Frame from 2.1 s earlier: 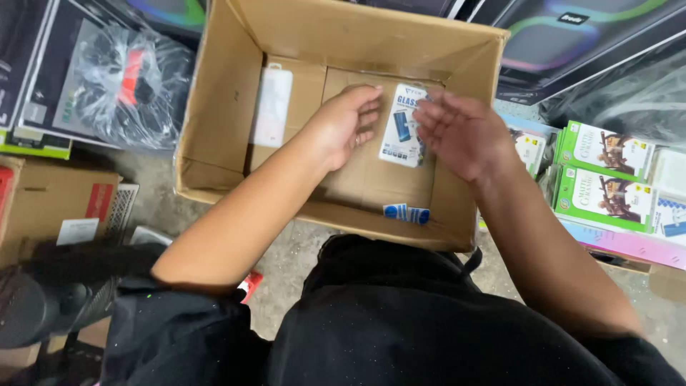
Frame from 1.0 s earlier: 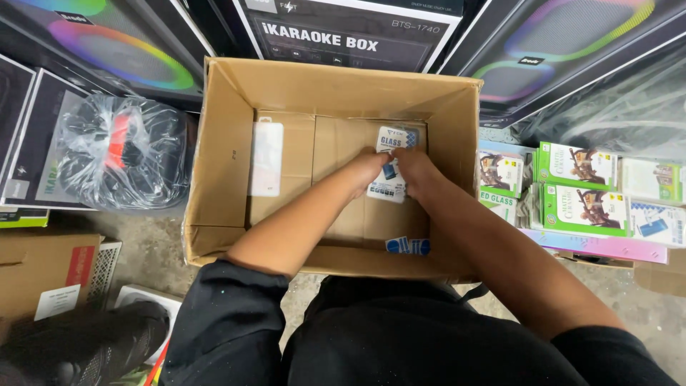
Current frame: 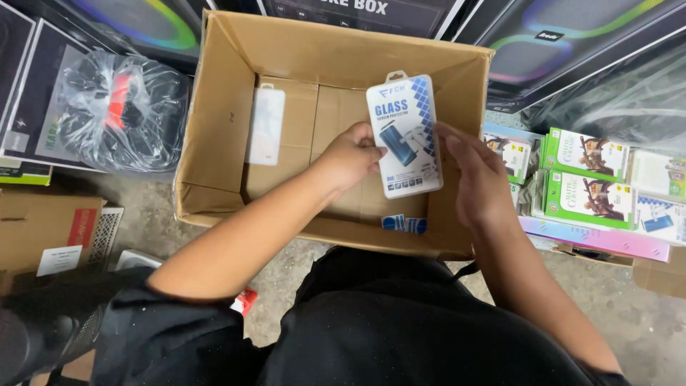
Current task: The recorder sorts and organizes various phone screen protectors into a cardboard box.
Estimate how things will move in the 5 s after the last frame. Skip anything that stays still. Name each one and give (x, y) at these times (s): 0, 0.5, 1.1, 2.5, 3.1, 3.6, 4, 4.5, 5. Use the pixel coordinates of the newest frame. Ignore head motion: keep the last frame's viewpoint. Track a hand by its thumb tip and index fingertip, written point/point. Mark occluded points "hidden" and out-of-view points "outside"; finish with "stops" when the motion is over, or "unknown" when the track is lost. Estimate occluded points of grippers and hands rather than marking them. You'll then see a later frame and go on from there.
white and blue FCH Glass screen protector pack: (405, 136) (418, 157) (426, 155) (422, 162) (514, 172) (662, 189) outside outside (640, 231)
left hand: (385, 151)/(388, 141) (393, 164)/(396, 151) (405, 156)/(407, 148) (363, 139)/(372, 135) (415, 141)/(426, 124) (577, 210)/(576, 153) (646, 226)/(632, 180) (661, 264)/(639, 236) (624, 267)/(598, 236)
right hand: (454, 142)/(438, 128) (460, 168)/(448, 147) (407, 220)/(435, 153) (450, 212)/(519, 152) (535, 212)/(539, 215) (614, 242)/(629, 210) outside outside (675, 217)/(665, 214)

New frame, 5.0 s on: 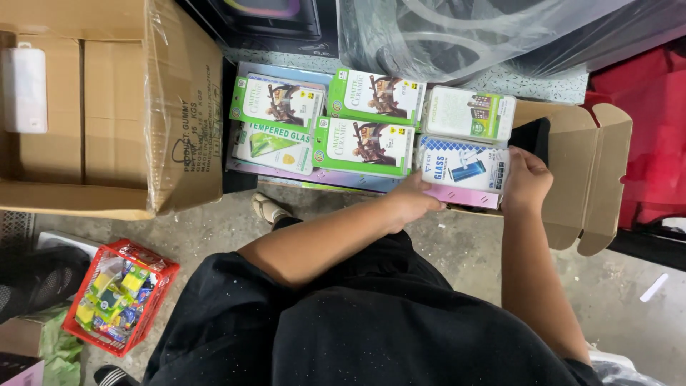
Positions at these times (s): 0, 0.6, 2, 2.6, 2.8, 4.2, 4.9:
black Super Glass screen protector pack: (160, 88) (160, 88) (160, 88) (160, 88) (166, 90) outside outside
left hand: (444, 206)/(435, 177) (443, 209)/(449, 188) (169, 73)/(178, 83) (200, 94)/(209, 106) (207, 95)/(215, 105) (45, 106)/(66, 89) (15, 111)/(36, 91)
right hand: (515, 150)/(510, 148) (530, 149)/(528, 146) (177, 38)/(186, 47) (206, 78)/(214, 81) (214, 82)/(227, 87) (109, 87)/(111, 89) (26, 170)/outside

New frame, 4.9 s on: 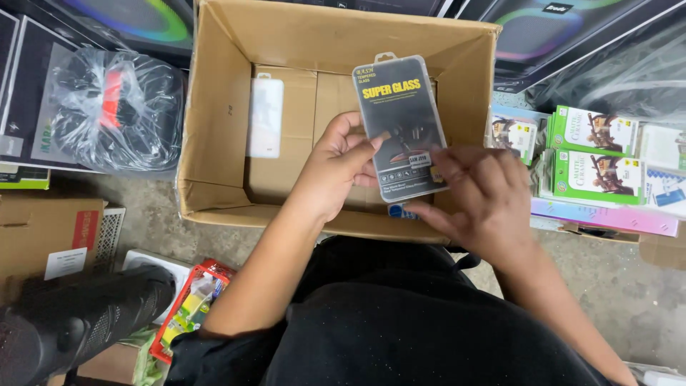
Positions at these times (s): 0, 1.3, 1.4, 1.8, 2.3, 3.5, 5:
black Super Glass screen protector pack: (401, 130) (427, 151) (435, 155) (480, 171) (643, 161) (657, 177) outside
left hand: (377, 140)/(377, 121) (363, 144)/(371, 140) (368, 146)/(376, 144) (397, 140)/(410, 124) (550, 165)/(546, 146) (650, 216)/(634, 198) (684, 149)/(677, 128)
right hand: (418, 197)/(440, 149) (501, 176)/(513, 147) (502, 181)/(524, 147) (538, 190)/(539, 177) outside outside outside

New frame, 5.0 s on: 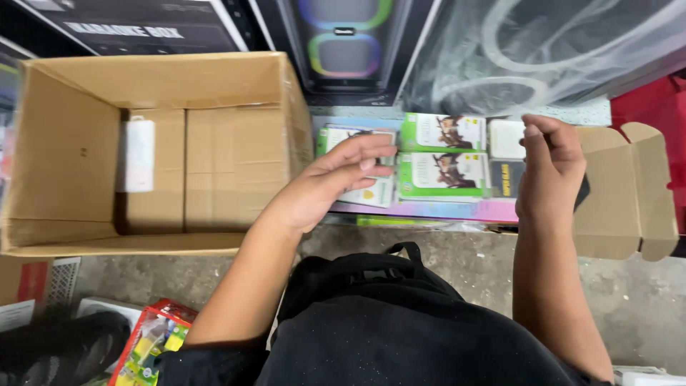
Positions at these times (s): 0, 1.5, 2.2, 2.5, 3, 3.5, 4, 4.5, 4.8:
plain frosted white screen protector pack: (137, 155) (183, 166) (190, 162) (149, 155) (110, 164) (107, 174) (146, 163) (138, 172) (137, 172)
left hand: (370, 163)/(389, 141) (212, 171)/(199, 157) (166, 147)/(181, 150) (111, 145)/(135, 140) (95, 164)/(116, 151) (97, 166)/(119, 156) (105, 172)/(125, 148) (103, 173)/(119, 161) (99, 175)/(116, 163)
right hand: (532, 131)/(532, 121) (217, 144)/(221, 142) (218, 158)/(220, 151) (191, 150)/(190, 135) (186, 171)/(160, 146) (195, 204)/(147, 182) (204, 185)/(203, 174) (222, 180)/(214, 179) (226, 178)/(221, 167)

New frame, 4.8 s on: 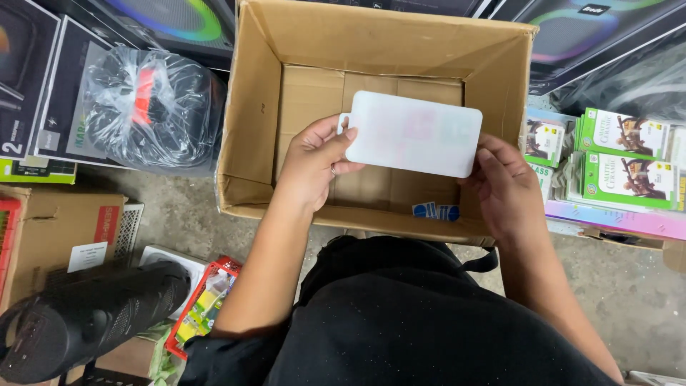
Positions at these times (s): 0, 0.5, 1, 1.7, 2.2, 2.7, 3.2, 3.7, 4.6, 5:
plain frosted white screen protector pack: (413, 134) (424, 147) (446, 135) (448, 132) (581, 135) outside outside outside outside outside
left hand: (352, 131)/(358, 120) (359, 131)/(366, 109) (365, 139)/(369, 134) (383, 140)/(382, 129) (501, 154)/(506, 130) outside outside/(685, 185) (678, 227)/(640, 192) outside (621, 202)/(630, 167)
right hand: (483, 152)/(470, 140) (488, 151)/(485, 142) (489, 166)/(484, 151) (506, 169)/(499, 152) (624, 186)/(637, 151) outside outside outside outside outside

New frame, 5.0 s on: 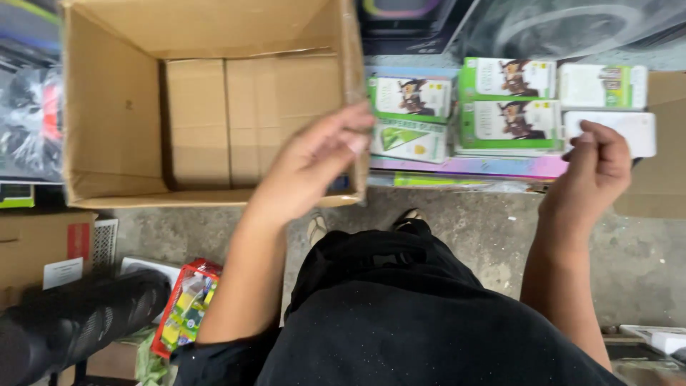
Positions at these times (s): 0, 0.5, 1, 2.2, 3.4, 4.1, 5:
large open cardboard box: (223, 107) (223, 107) (231, 108) (241, 114) (242, 126) (232, 127) (251, 131)
left hand: (360, 144)/(370, 107) (52, 150)/outside (80, 162)/(65, 157) (100, 154)/(88, 148) (87, 162)/(55, 137) (81, 199)/(62, 194) (149, 241)/(131, 237)
right hand: (588, 139)/(584, 130) (359, 174)/(376, 146) (349, 172)/(361, 142) (373, 126)/(375, 97) (356, 59)/(350, 40) outside (319, 37)/outside

